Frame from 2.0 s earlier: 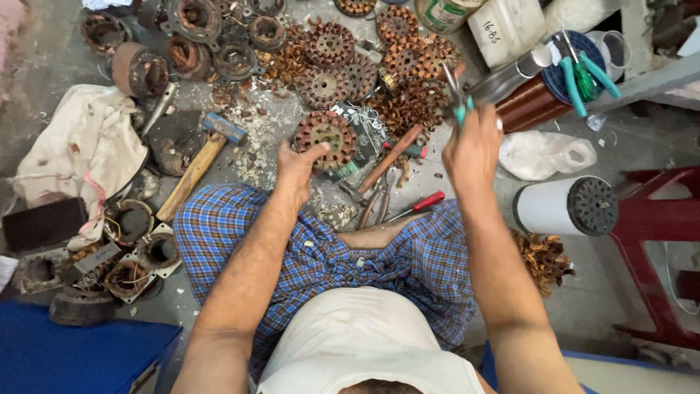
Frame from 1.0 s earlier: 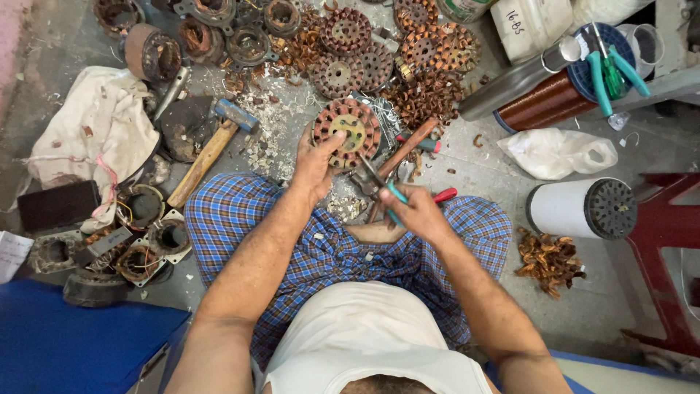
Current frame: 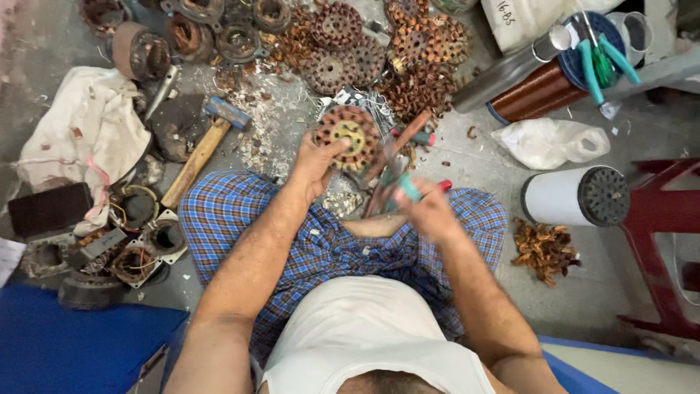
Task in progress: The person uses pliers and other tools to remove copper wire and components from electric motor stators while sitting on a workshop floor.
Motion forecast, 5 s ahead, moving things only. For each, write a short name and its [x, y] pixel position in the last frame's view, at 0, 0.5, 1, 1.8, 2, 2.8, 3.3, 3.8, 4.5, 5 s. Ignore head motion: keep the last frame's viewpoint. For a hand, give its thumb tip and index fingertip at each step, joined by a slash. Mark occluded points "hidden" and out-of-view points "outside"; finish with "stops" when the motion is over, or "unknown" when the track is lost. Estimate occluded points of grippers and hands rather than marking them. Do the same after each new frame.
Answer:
round copper-wound motor stator: [349, 138] [332, 135] [338, 134] [354, 136] [350, 136] [345, 125] [348, 129] [345, 133] [330, 129] [326, 123]
teal-handled long-nose pliers: [400, 182] [437, 140] [384, 189] [377, 204] [370, 194] [365, 182] [368, 185] [373, 188] [450, 116] [392, 174]
left hand: [348, 146]/[326, 127] [331, 138]/[317, 128] [339, 133]/[313, 127] [348, 138]/[342, 122] [348, 139]/[340, 124] [348, 131]/[325, 120] [352, 135]/[328, 125] [344, 134]/[331, 112] [328, 129]/[319, 124] [331, 126]/[317, 119]
right hand: [392, 196]/[385, 198] [431, 153]/[439, 158] [383, 202]/[387, 209] [394, 196]/[372, 217] [388, 198]/[372, 213] [370, 201]/[378, 189] [374, 203]/[386, 199] [381, 194]/[375, 209] [452, 142]/[453, 126] [393, 190]/[390, 192]

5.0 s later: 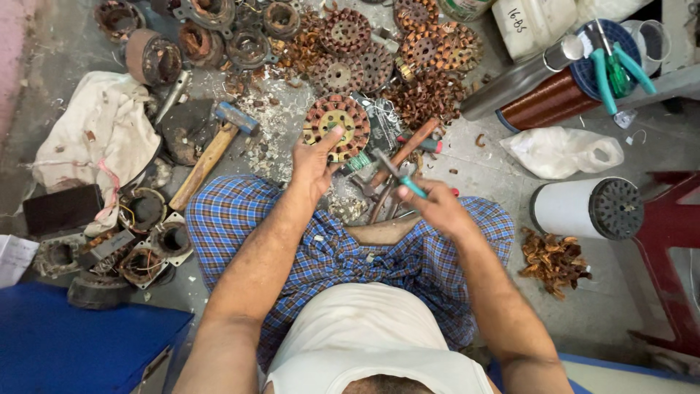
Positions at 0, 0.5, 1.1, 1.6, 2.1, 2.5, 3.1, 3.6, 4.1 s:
round copper-wound motor stator: [336, 127] [346, 129] [361, 142] [345, 127] [341, 132] [345, 130] [354, 127] [356, 136] [349, 133]
teal-handled long-nose pliers: [400, 178] [386, 182] [379, 193] [437, 178] [440, 146] [394, 184] [380, 197] [380, 189] [374, 190]
left hand: [340, 130]/[327, 123] [347, 133]/[339, 125] [366, 153]/[352, 131] [351, 136]/[338, 124] [342, 138]/[336, 129] [348, 133]/[338, 125] [354, 135]/[353, 128] [357, 141]/[343, 135] [353, 138]/[343, 127]
right hand: [401, 194]/[398, 197] [383, 192]/[384, 206] [375, 202]/[376, 215] [436, 192]/[427, 196] [432, 161]/[439, 161] [390, 198]/[392, 203] [392, 193]/[379, 213] [373, 199]/[372, 216] [373, 196]/[366, 208]

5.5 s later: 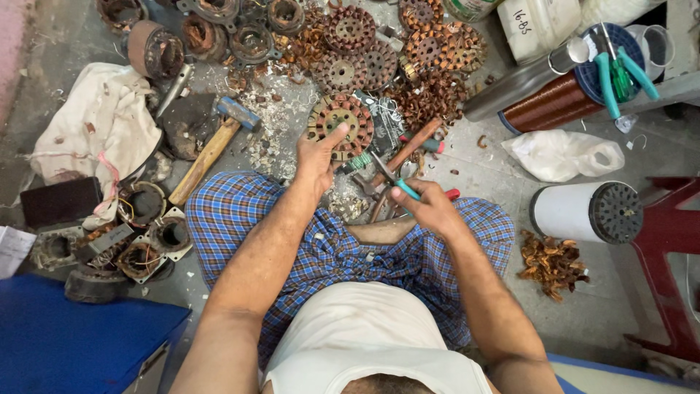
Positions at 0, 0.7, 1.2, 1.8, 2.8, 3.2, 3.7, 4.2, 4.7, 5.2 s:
round copper-wound motor stator: [340, 126] [357, 132] [344, 131] [337, 125] [347, 132] [346, 132] [351, 131] [343, 129] [334, 128] [344, 130]
teal-handled long-nose pliers: [397, 182] [375, 191] [383, 187] [424, 152] [379, 188] [374, 185] [377, 187] [406, 177] [430, 145] [386, 179]
left hand: [347, 128]/[335, 118] [358, 138]/[350, 129] [350, 133]/[333, 118] [342, 127]/[333, 121] [350, 135]/[344, 123] [351, 134]/[334, 127] [354, 132]/[342, 118] [348, 131]/[332, 121] [341, 127]/[329, 123] [348, 129]/[337, 119]
right hand: [393, 193]/[393, 197] [391, 198]/[379, 210] [379, 200]/[381, 208] [418, 172]/[420, 170] [389, 187]/[375, 201] [376, 203]/[385, 195] [380, 195]/[370, 208] [402, 194]/[412, 187] [423, 161]/[428, 157] [384, 191]/[389, 193]

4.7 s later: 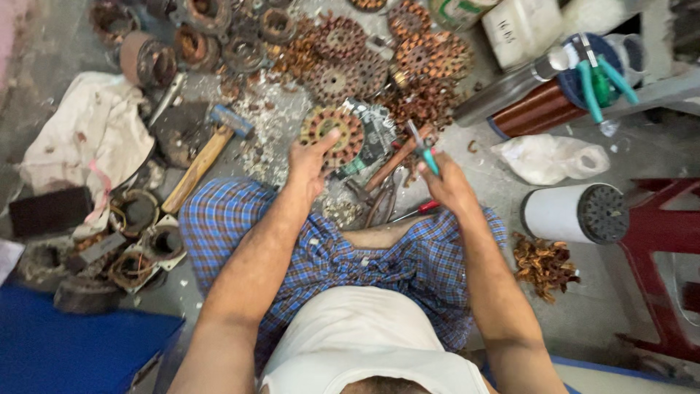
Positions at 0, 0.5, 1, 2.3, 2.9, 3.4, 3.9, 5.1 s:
round copper-wound motor stator: [331, 136] [341, 138] [347, 140] [340, 137] [347, 142] [345, 138] [361, 152] [340, 137]
teal-handled long-nose pliers: [425, 152] [383, 186] [373, 193] [391, 187] [379, 194] [368, 187] [374, 197] [391, 187]
left hand: [338, 135]/[327, 130] [346, 137]/[335, 127] [352, 138]/[349, 126] [345, 135]/[338, 129] [350, 141]/[348, 129] [348, 140]/[320, 127] [369, 151]/[362, 142] [344, 138]/[335, 126]
right hand: [419, 168]/[424, 164] [381, 198]/[385, 200] [388, 188]/[368, 198] [388, 203]/[392, 209] [393, 197]/[378, 207] [370, 202]/[383, 195] [380, 216]/[387, 210] [388, 203]/[392, 210]

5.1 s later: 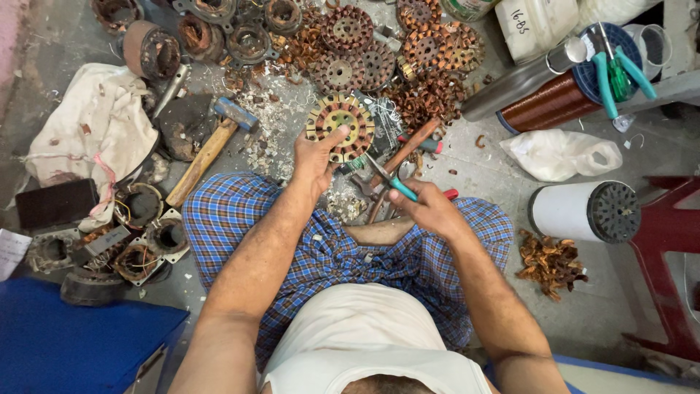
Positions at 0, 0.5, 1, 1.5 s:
round copper-wound motor stator: [340, 128] [347, 132] [368, 143] [337, 133]
teal-handled long-nose pliers: [393, 181] [380, 196] [374, 224] [460, 115]
left hand: [345, 129]/[336, 117] [352, 133]/[347, 119] [365, 142]/[362, 123] [337, 133]/[329, 127]
right hand: [389, 197]/[393, 204] [393, 192]/[384, 210] [387, 211]/[370, 232] [454, 134]/[460, 124]

